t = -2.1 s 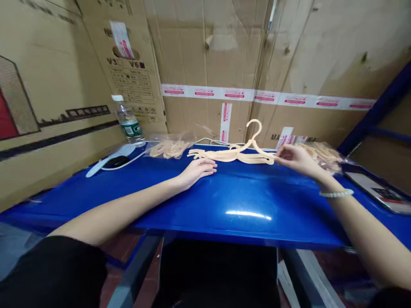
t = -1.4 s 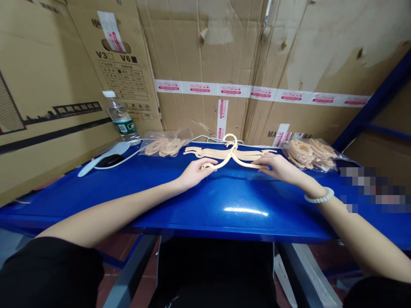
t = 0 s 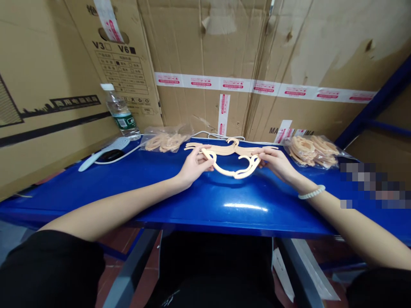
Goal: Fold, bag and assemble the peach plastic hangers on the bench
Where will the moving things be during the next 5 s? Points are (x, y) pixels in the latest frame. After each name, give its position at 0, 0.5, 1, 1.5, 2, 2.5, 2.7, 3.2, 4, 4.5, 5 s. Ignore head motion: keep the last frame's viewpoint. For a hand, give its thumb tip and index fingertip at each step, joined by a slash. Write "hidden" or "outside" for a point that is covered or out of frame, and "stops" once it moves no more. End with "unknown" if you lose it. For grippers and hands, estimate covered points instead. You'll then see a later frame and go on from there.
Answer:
left hand: (216, 161)/(210, 148) (225, 169)/(219, 157) (227, 175)/(226, 166) (224, 172)/(221, 165) (220, 177)/(231, 165) (219, 180)/(227, 170) (220, 180)/(225, 175) (219, 178)/(224, 173) (215, 170)/(217, 168) (213, 167)/(213, 166) (214, 170)/(215, 170)
right hand: (257, 156)/(254, 154) (237, 173)/(237, 169) (237, 172)/(235, 167) (239, 168)/(237, 165) (240, 169)/(242, 159) (245, 172)/(238, 166) (244, 175)/(238, 175) (243, 181)/(233, 176) (248, 180)/(236, 174) (266, 165)/(258, 155) (265, 163)/(258, 156)

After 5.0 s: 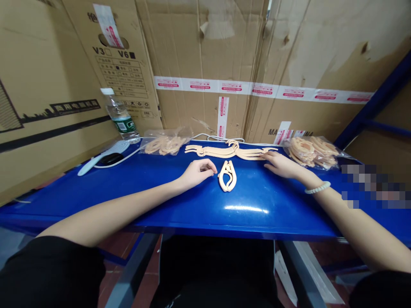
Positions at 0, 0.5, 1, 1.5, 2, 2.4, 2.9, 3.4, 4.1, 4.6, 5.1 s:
peach plastic folding hanger: (233, 153) (237, 154) (240, 147) (240, 138) (234, 148) (238, 148) (236, 145) (238, 173) (232, 175) (235, 168) (236, 170)
left hand: (214, 172)/(215, 172) (214, 172)/(215, 172) (212, 169)/(214, 167) (208, 158)/(201, 148) (214, 160)/(214, 156) (215, 162)/(215, 156) (215, 159)/(215, 154) (218, 163)/(214, 153) (224, 170)/(215, 163) (227, 177)/(229, 163) (227, 184)/(235, 163)
right hand: (265, 164)/(257, 158) (263, 162)/(260, 163) (268, 157)/(270, 157) (270, 154)/(267, 151) (265, 163)/(257, 160) (279, 157)/(266, 154) (265, 158)/(266, 148) (265, 159)/(264, 149) (246, 182)/(236, 171) (248, 182)/(238, 165) (248, 182)/(238, 170)

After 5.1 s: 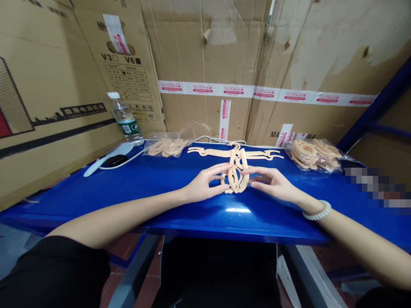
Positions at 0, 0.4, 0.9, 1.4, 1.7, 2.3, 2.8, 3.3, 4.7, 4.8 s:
peach plastic folding hanger: (238, 173) (239, 176) (246, 177) (243, 176) stops
peach plastic folding hanger: (235, 152) (235, 152) (235, 152) (235, 152) (235, 152) (235, 152) (235, 152) (235, 152) (241, 157) (242, 157)
left hand: (229, 186)/(237, 165) (228, 192)/(238, 166) (227, 190)/(235, 187) (226, 188)/(233, 184) (219, 172)/(224, 165) (211, 175)/(215, 172) (214, 177)/(216, 172) (213, 176)/(216, 169) (213, 172)/(213, 169) (214, 171)/(213, 168)
right hand: (250, 184)/(240, 173) (250, 185)/(238, 174) (251, 189)/(241, 173) (246, 185)/(239, 172) (249, 179)/(243, 170) (253, 179)/(250, 171) (246, 191)/(244, 170) (248, 184)/(246, 169) (264, 166)/(264, 167) (265, 166)/(266, 167)

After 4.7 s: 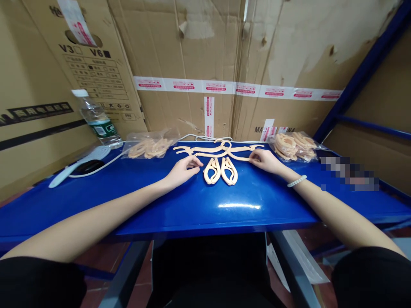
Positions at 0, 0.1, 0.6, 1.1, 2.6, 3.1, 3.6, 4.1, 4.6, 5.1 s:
peach plastic folding hanger: (227, 152) (227, 152) (235, 138) (231, 138) (220, 146) (220, 147) (222, 177) (220, 173) (223, 171) (222, 168)
left hand: (200, 170)/(200, 166) (200, 168)/(199, 165) (199, 165)/(197, 159) (195, 159)/(190, 151) (201, 162)/(202, 154) (200, 159)/(202, 151) (205, 165)/(204, 153) (207, 166)/(199, 156) (213, 181)/(218, 171) (213, 178)/(218, 163)
right hand: (250, 159)/(250, 161) (251, 159)/(252, 160) (258, 152)/(256, 149) (253, 152)/(251, 149) (252, 153)/(246, 152) (249, 153)/(247, 148) (246, 156)/(252, 149) (235, 179)/(224, 168) (235, 181)/(223, 167) (236, 180)/(226, 166)

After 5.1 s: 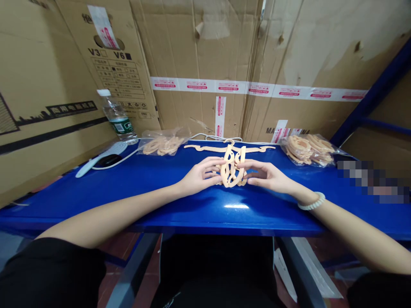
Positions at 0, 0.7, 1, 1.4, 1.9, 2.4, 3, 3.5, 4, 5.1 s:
peach plastic folding hanger: (240, 174) (240, 174) (240, 174) (240, 174) (235, 172) (231, 168) stops
peach plastic folding hanger: (232, 169) (234, 172) (235, 173) (256, 165) (253, 174) (248, 170) stops
left hand: (223, 179)/(228, 164) (223, 183)/(230, 166) (224, 186)/(233, 167) (220, 177)/(228, 165) (225, 205)/(236, 183) (223, 198)/(232, 177) (214, 177)/(221, 165) (212, 168)/(214, 158) (205, 162)/(206, 155) (205, 163)/(207, 157)
right hand: (247, 182)/(237, 167) (247, 181)/(237, 170) (248, 181)/(236, 168) (258, 165)/(250, 157) (259, 189)/(246, 166) (252, 185)/(243, 165) (252, 184)/(243, 163) (252, 183)/(243, 159) (252, 182)/(244, 157) (256, 162)/(250, 153)

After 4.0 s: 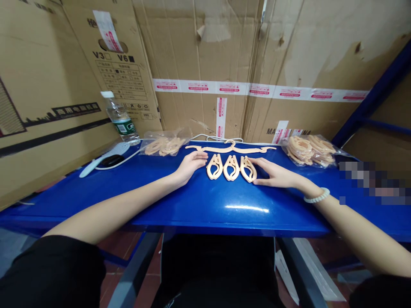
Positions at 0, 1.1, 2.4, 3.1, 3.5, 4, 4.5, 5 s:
peach plastic folding hanger: (232, 148) (232, 148) (232, 148) (239, 151) (241, 148) (254, 130) (232, 147) (232, 148)
left hand: (206, 162)/(207, 155) (206, 163)/(208, 158) (208, 166)/(210, 161) (208, 166)/(210, 161) (208, 163)/(208, 159) (206, 160)/(205, 150) (212, 161)/(207, 146) (211, 160)/(212, 155)
right hand: (253, 183)/(245, 157) (256, 163)/(250, 154) (258, 160)/(256, 152) (259, 157)/(256, 157) (262, 157)/(262, 157) (272, 148)/(273, 145) (258, 160)/(255, 159) (263, 155)/(256, 155)

